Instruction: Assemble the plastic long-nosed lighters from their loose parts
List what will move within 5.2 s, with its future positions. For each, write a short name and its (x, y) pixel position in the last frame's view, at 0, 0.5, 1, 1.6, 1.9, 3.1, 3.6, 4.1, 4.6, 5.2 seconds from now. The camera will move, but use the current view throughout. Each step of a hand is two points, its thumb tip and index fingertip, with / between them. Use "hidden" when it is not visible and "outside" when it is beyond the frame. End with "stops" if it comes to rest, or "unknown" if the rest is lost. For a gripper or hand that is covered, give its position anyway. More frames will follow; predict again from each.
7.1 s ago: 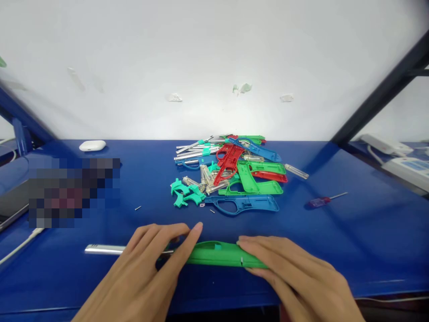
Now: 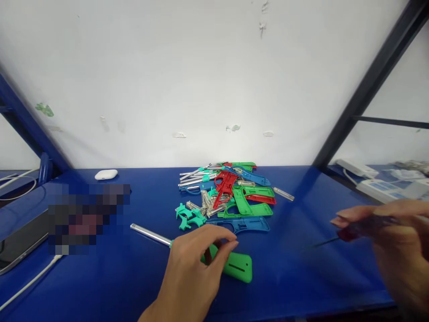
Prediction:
green long-nosed lighter: (209, 255) (209, 255) (209, 255) (209, 255) (196, 242) (195, 251) (196, 254) (195, 259) stops
screwdriver with red and purple handle: (349, 233) (281, 218) (266, 223) (269, 224) (278, 231) (268, 238) (270, 235) (272, 235) (271, 235) (275, 227)
left hand: (229, 239)/(236, 245) (224, 239)/(235, 233) (226, 248)/(238, 219) (226, 249)/(239, 224) (235, 250)/(249, 226) (246, 253)/(259, 245) (244, 255)/(262, 240) (245, 253)/(263, 240) (243, 253)/(264, 244) (240, 260)/(267, 238)
right hand: (364, 215)/(361, 219) (305, 199)/(312, 199) (279, 206)/(291, 205) (283, 204)/(292, 204) (288, 222)/(297, 218) (269, 234)/(266, 225) (272, 232)/(268, 224) (270, 230)/(268, 224) (270, 229)/(268, 224) (267, 229)/(275, 218)

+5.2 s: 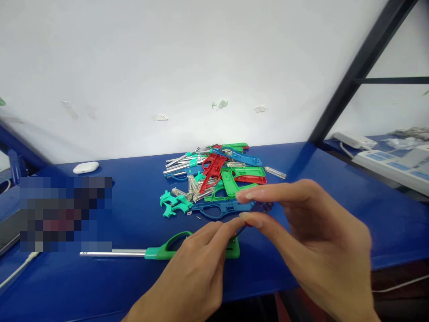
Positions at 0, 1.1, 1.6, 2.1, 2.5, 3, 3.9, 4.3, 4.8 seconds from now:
screwdriver with red and purple handle: (251, 210) (240, 223) (238, 227) (236, 228) (241, 225) (236, 233) (237, 227) (236, 224) (235, 221)
left hand: (223, 245)/(250, 221) (232, 250)/(248, 229) (233, 247)/(242, 232) (233, 250)/(242, 237) (233, 250)/(243, 230) (232, 253)/(244, 235) (234, 252)/(246, 232) (233, 255)/(242, 240) (233, 254)/(246, 231)
right hand: (244, 213)/(251, 200) (235, 226)/(236, 221) (247, 220)/(225, 220) (242, 221)/(235, 220) (244, 222)/(229, 208) (243, 222)/(231, 232) (237, 226)/(231, 223) (245, 222)/(217, 229) (241, 216)/(234, 211)

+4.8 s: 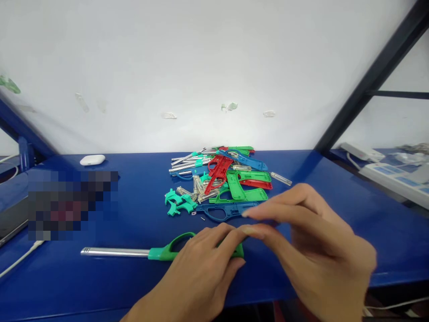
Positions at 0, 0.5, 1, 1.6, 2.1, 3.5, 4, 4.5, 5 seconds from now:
green long-nosed lighter: (165, 254) (166, 254) (165, 252) (171, 240) (167, 256) hidden hidden hidden (128, 182)
screwdriver with red and purple handle: (249, 225) (250, 236) (268, 216) (278, 204) stops
left hand: (237, 258)/(253, 236) (236, 258)/(251, 236) (233, 258)/(252, 222) (150, 252)/(176, 220) (136, 253)/(163, 245) (131, 241)/(152, 223) (139, 239)/(120, 200) (132, 242)/(96, 205) (109, 244)/(73, 210)
right hand: (254, 221)/(250, 216) (250, 228)/(237, 220) unknown

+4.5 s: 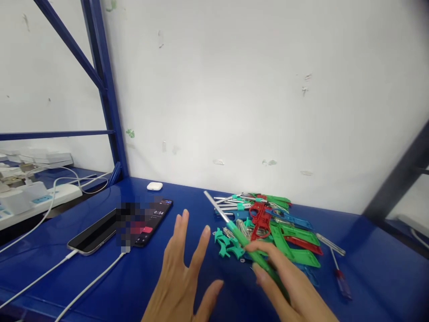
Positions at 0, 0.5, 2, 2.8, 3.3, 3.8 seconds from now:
green long-nosed lighter: hidden (193, 212) (170, 197) (159, 192) stops
blue lighter shell half: (268, 267) (268, 267) (268, 267) (268, 267) (268, 267) (291, 273)
left hand: (206, 271)/(209, 231) (190, 267)/(197, 231) (199, 271)/(205, 256) (211, 276)/(209, 256) (261, 279)/(267, 274) (273, 279)/(278, 280)

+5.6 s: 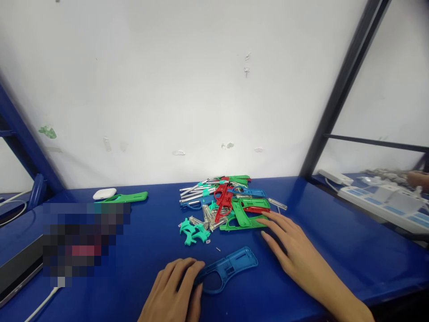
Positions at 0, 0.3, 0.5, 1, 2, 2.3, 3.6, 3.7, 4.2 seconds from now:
blue lighter shell half: hidden hidden (224, 270) (223, 269) (214, 280) stops
metal nozzle tube with teal collar: hidden hidden hidden hidden (222, 176) (194, 273) (159, 292) (159, 294) (161, 298)
right hand: (265, 236)/(256, 221) (264, 236)/(255, 224) (263, 240)/(254, 224) (243, 208)/(237, 203) (244, 172)/(241, 173) (223, 252)/(214, 260) (222, 270)/(207, 269) (222, 272)/(207, 270) (225, 276)/(203, 271)

